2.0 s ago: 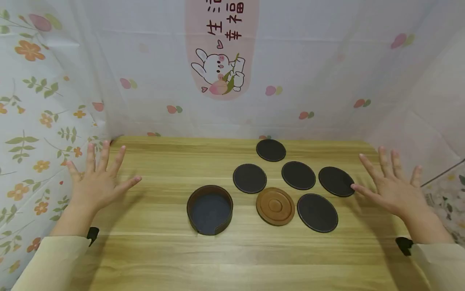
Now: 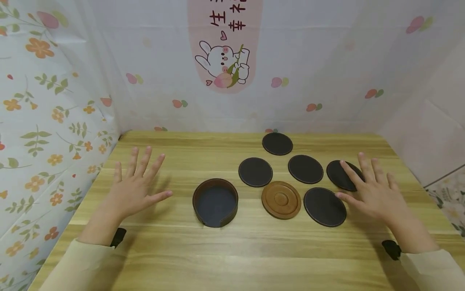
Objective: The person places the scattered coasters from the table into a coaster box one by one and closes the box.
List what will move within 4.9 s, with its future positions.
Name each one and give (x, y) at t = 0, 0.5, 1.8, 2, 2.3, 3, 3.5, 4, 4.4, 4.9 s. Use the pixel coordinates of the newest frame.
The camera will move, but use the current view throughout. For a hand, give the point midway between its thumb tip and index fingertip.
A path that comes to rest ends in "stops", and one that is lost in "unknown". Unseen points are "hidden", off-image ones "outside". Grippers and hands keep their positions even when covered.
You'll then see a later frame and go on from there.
black round coaster: (325, 207) (325, 207) (325, 207) (325, 207) (325, 207) (322, 207) (322, 206) (317, 200) (305, 196) (287, 193)
left hand: (168, 175) (180, 179) (203, 198) (204, 199) stops
right hand: (343, 178) (335, 183) (320, 205) (320, 207) (320, 208) (319, 210) (320, 207) (314, 200) (303, 197) (284, 194)

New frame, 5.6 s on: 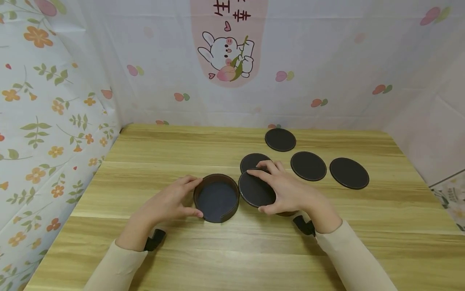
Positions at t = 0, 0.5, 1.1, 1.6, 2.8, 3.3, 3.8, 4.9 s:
black round coaster: (258, 188) (239, 188) (220, 194) (213, 196) (216, 199) stops
right hand: (255, 190) (236, 192) (217, 198) (212, 200) (212, 199) (218, 193) (232, 176) (254, 166)

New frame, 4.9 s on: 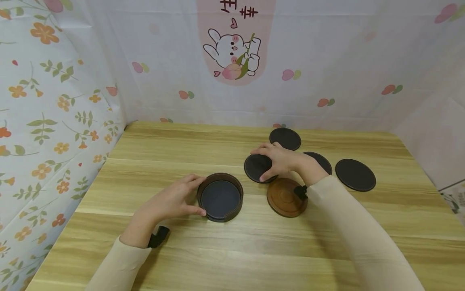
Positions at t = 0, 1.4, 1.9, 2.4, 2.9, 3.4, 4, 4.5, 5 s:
black round coaster: (259, 168) (257, 168) (257, 168) (260, 165) (260, 165) (256, 169) (241, 175) (229, 186) (219, 193)
right hand: (258, 166) (255, 170) (255, 170) (258, 165) (258, 165) (253, 170) (238, 179) (226, 192) (216, 200)

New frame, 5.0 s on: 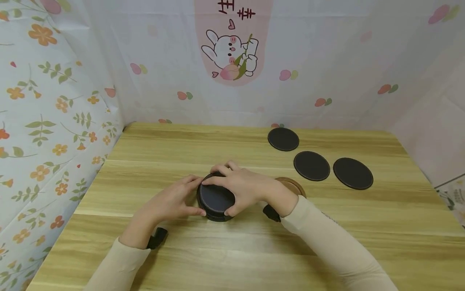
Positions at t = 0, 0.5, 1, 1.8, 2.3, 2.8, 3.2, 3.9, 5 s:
right hand: (215, 200) (213, 202) (213, 203) (214, 202) (222, 197) (238, 188) (260, 182) (313, 166) (355, 168)

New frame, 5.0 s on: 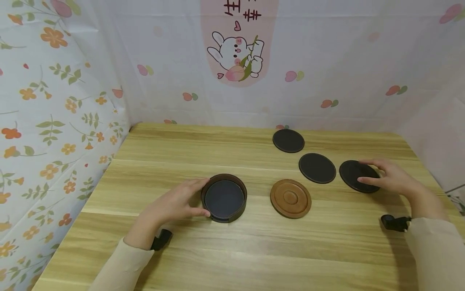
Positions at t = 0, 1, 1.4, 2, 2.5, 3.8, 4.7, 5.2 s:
black round coaster: (359, 176) (358, 177) (356, 177) (356, 178) (354, 175) (327, 170) (298, 173) (283, 173)
right hand: (362, 171) (359, 178) (357, 178) (357, 178) (354, 176) (325, 174) (297, 176) (283, 178)

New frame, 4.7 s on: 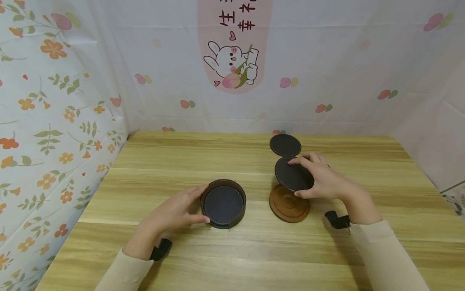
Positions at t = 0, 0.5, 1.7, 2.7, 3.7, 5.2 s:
black round coaster: (294, 175) (281, 175) (246, 185) (225, 198) (220, 201) (222, 204)
right hand: (295, 179) (281, 181) (247, 192) (226, 205) (223, 208) (230, 201)

